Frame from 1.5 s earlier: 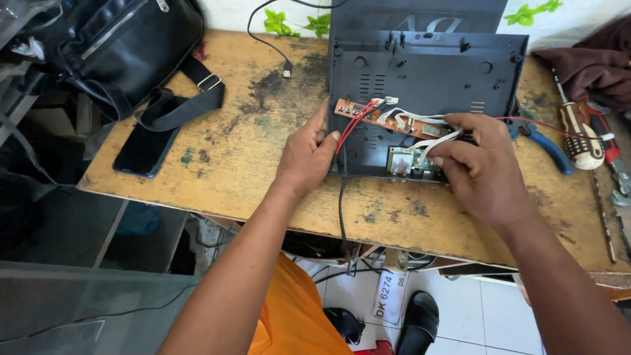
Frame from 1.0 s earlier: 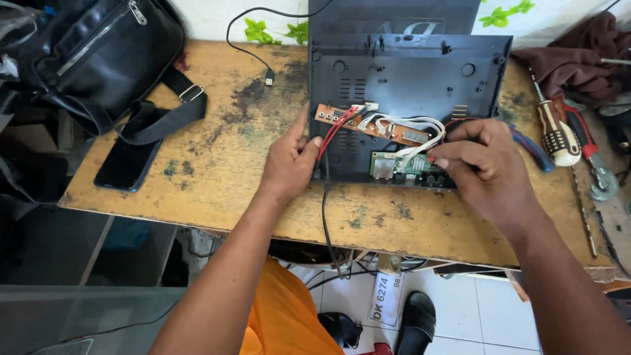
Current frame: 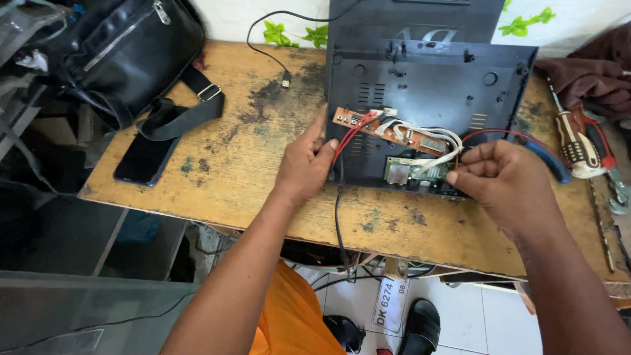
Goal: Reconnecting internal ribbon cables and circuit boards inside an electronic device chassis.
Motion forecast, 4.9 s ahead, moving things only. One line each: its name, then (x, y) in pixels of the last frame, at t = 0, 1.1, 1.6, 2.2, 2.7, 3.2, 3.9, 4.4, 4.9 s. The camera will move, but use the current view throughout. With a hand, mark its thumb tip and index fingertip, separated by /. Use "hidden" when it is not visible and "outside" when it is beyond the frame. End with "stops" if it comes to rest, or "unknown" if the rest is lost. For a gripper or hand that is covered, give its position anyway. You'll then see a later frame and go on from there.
long brown circuit board: (390, 131) (390, 131) (390, 131) (392, 130) (390, 131) (389, 130) (391, 132) (403, 126) (409, 129)
red and black wire with connectors: (501, 131) (500, 121) (501, 120) (533, 134) (563, 147) stops
right hand: (449, 178)/(463, 166) (446, 161)/(465, 144) (451, 168)/(454, 162) (454, 140)/(461, 132) (459, 139)/(452, 133) (457, 136)/(456, 132) (435, 156)/(446, 147) (447, 143)/(458, 129) (455, 148)/(464, 127)

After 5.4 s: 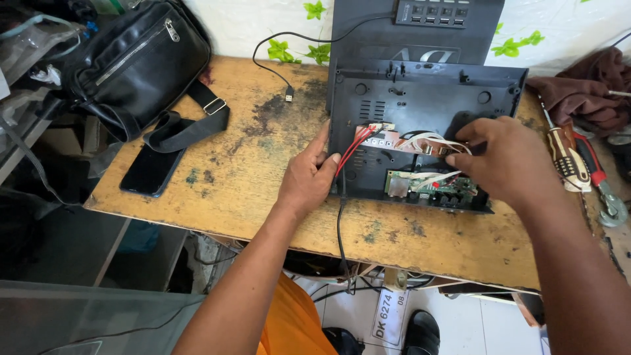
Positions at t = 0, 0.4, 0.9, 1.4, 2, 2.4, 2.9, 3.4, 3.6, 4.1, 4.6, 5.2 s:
red and black wire with connectors: hidden hidden hidden hidden (506, 152) (504, 153) (499, 152) (493, 154) (492, 155) (496, 152) (489, 157) (479, 173)
right hand: (447, 159)/(461, 139) (474, 151)/(463, 141) (476, 150)/(466, 142) (486, 168)/(483, 160) (447, 192)/(448, 180) (443, 184)/(438, 175) (437, 182)/(431, 175) (436, 183)/(427, 176) (434, 182)/(426, 178) (444, 188)/(432, 187) stops

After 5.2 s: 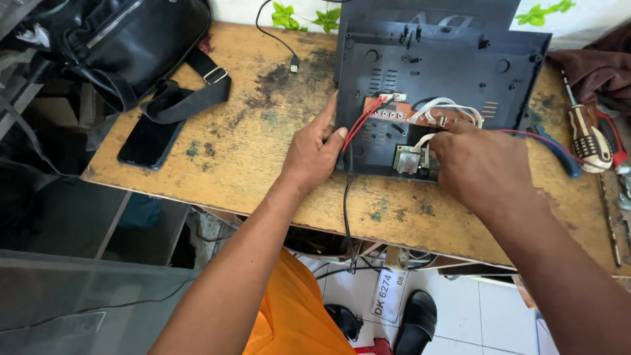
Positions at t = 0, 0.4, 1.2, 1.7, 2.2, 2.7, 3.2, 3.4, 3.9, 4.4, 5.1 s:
red and black wire with connectors: (523, 132) (518, 132) (523, 133) (525, 128) (523, 123) (534, 118) (536, 119) (533, 116) (526, 119) (522, 125) (521, 126)
right hand: (457, 161)/(445, 165) (441, 153)/(438, 149) (441, 158)/(437, 150) (441, 156)/(439, 148) (435, 158)/(436, 150) (453, 150)/(456, 133) (449, 152)/(450, 134) (446, 152)/(445, 134) (441, 157)/(444, 138) (450, 169)/(446, 160) (430, 171)/(427, 163)

